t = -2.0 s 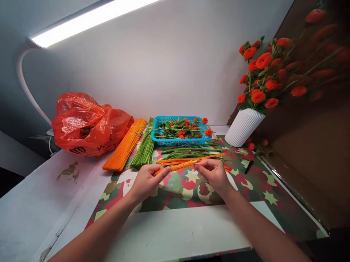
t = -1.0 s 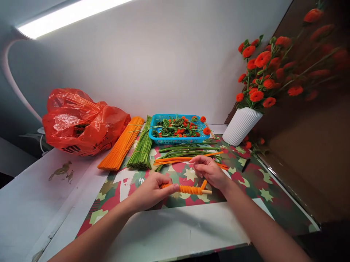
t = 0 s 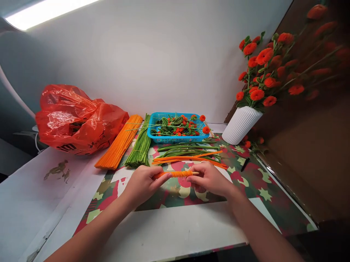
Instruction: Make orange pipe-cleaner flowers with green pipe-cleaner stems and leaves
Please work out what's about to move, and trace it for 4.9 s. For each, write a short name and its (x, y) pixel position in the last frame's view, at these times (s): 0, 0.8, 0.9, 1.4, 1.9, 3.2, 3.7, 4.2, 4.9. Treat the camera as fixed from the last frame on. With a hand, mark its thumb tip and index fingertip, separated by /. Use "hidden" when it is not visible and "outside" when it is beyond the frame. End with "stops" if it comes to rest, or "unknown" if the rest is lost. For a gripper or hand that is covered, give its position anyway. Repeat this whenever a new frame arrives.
coiled orange pipe cleaner: (175, 174) (172, 165) (172, 165) (173, 171) (176, 173) (174, 185) (168, 172) (168, 176) (170, 176)
thin wooden stick: (178, 174) (175, 164) (175, 164) (175, 170) (178, 173) (174, 185) (168, 172) (168, 176) (173, 180)
left hand: (170, 174)/(155, 185) (165, 167)/(151, 179) (165, 167)/(150, 179) (168, 174)/(155, 182) (171, 171)/(156, 183) (160, 171)/(164, 170) (147, 155)/(152, 156) (152, 158)/(152, 161) (168, 164)/(162, 173)
right hand: (187, 177)/(191, 184) (187, 167)/(189, 177) (189, 164)/(188, 180) (185, 164)/(184, 168) (189, 171)/(189, 173) (187, 193)/(186, 185) (187, 185)/(178, 181) (183, 190)/(171, 192) (171, 181)/(172, 184)

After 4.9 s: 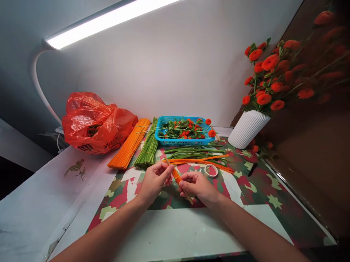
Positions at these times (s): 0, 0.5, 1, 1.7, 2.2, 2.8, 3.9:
thin wooden stick: (179, 181) (181, 179) (178, 180) (182, 178) (179, 175) (181, 177) (180, 171)
left hand: (175, 166)/(169, 174) (181, 168)/(175, 175) (171, 160)/(169, 167) (182, 177)/(182, 176) (183, 181)/(179, 173) (182, 180)/(180, 171) (174, 172)/(171, 152)
right hand: (178, 182)/(178, 185) (177, 179)/(179, 182) (183, 188)/(182, 192) (184, 176)/(179, 184) (183, 180)/(186, 186) (184, 179)/(182, 186) (187, 177)/(187, 181)

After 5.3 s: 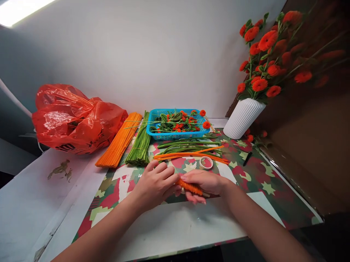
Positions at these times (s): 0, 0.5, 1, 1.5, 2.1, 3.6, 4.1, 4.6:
coiled orange pipe cleaner: (190, 188) (180, 186) (186, 183) (173, 183) (186, 223) (187, 165) (187, 164) (179, 163)
thin wooden stick: (191, 188) (181, 187) (186, 183) (173, 183) (186, 223) (187, 165) (187, 164) (179, 163)
left hand: (180, 183)/(174, 183) (177, 182)/(169, 189) (175, 179)/(171, 181) (168, 184)/(164, 189) (199, 248)/(182, 240) unknown
right hand: (180, 178)/(182, 194) (177, 180)/(183, 192) (180, 173)/(182, 194) (175, 186)/(182, 190) (190, 212)/(196, 217) (186, 165)/(184, 168) (187, 165)/(185, 168) (183, 165)/(175, 171)

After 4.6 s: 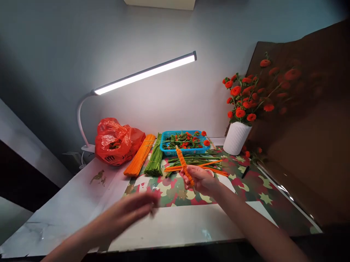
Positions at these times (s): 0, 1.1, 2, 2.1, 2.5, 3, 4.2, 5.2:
coiled orange pipe cleaner: (185, 167) (178, 139) (180, 138) (179, 139) (175, 145) (176, 141) (178, 140) (173, 143)
thin wooden stick: (185, 167) (178, 138) (180, 137) (179, 139) (176, 144) (176, 141) (178, 140) (174, 144)
right hand: (187, 167)/(182, 173) (181, 149)/(178, 155) (183, 148)/(180, 154) (182, 150)/(181, 156) (180, 153)/(178, 161) (176, 151)/(176, 157) (183, 149)/(183, 155) (177, 155)/(182, 161)

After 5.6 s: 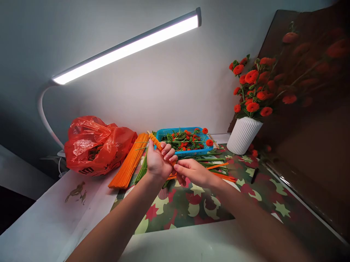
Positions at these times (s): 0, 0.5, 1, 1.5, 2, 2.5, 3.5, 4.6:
coiled orange pipe cleaner: (162, 149) (153, 147) (154, 147) (156, 147) (150, 144) (119, 136) (162, 139) (160, 140)
thin wooden stick: (164, 151) (168, 160) (167, 160) (168, 161) (167, 163) (224, 149) (240, 163) (240, 163)
green pipe-cleaner stem: hidden hidden hidden hidden hidden hidden (177, 154) (188, 135)
left hand: (150, 138)/(161, 149) (140, 138)/(153, 148) (144, 136)/(152, 148) (144, 131)/(153, 150) (144, 132)/(144, 147) (96, 121)/(108, 136) (164, 133)/(164, 135) (165, 137)/(161, 133)
right hand: (171, 166)/(179, 177) (172, 167)/(180, 179) (172, 169)/(180, 179) (173, 170)/(179, 180) (173, 170)/(179, 181) (236, 163)/(240, 172) (186, 152)/(179, 152) (197, 133)/(195, 138)

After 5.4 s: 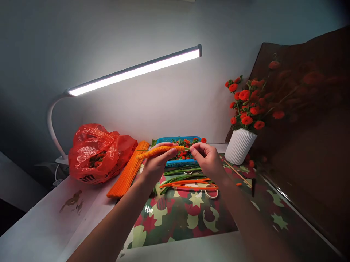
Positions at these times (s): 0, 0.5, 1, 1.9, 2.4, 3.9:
coiled orange pipe cleaner: (161, 151) (160, 150) (162, 152) (164, 155) (164, 154) (164, 143)
green pipe-cleaner stem: (188, 148) (189, 149) (190, 151) (192, 154) stops
left hand: (176, 150)/(172, 146) (176, 150)/(173, 146) (178, 152)/(176, 147) (182, 155)/(180, 150) (180, 152)/(178, 149) (159, 139)/(164, 140)
right hand: (190, 148)/(190, 154) (191, 150)/(190, 154) (194, 151)/(192, 154) (195, 154)/(192, 158) (196, 153)/(196, 158) (193, 155)/(194, 160)

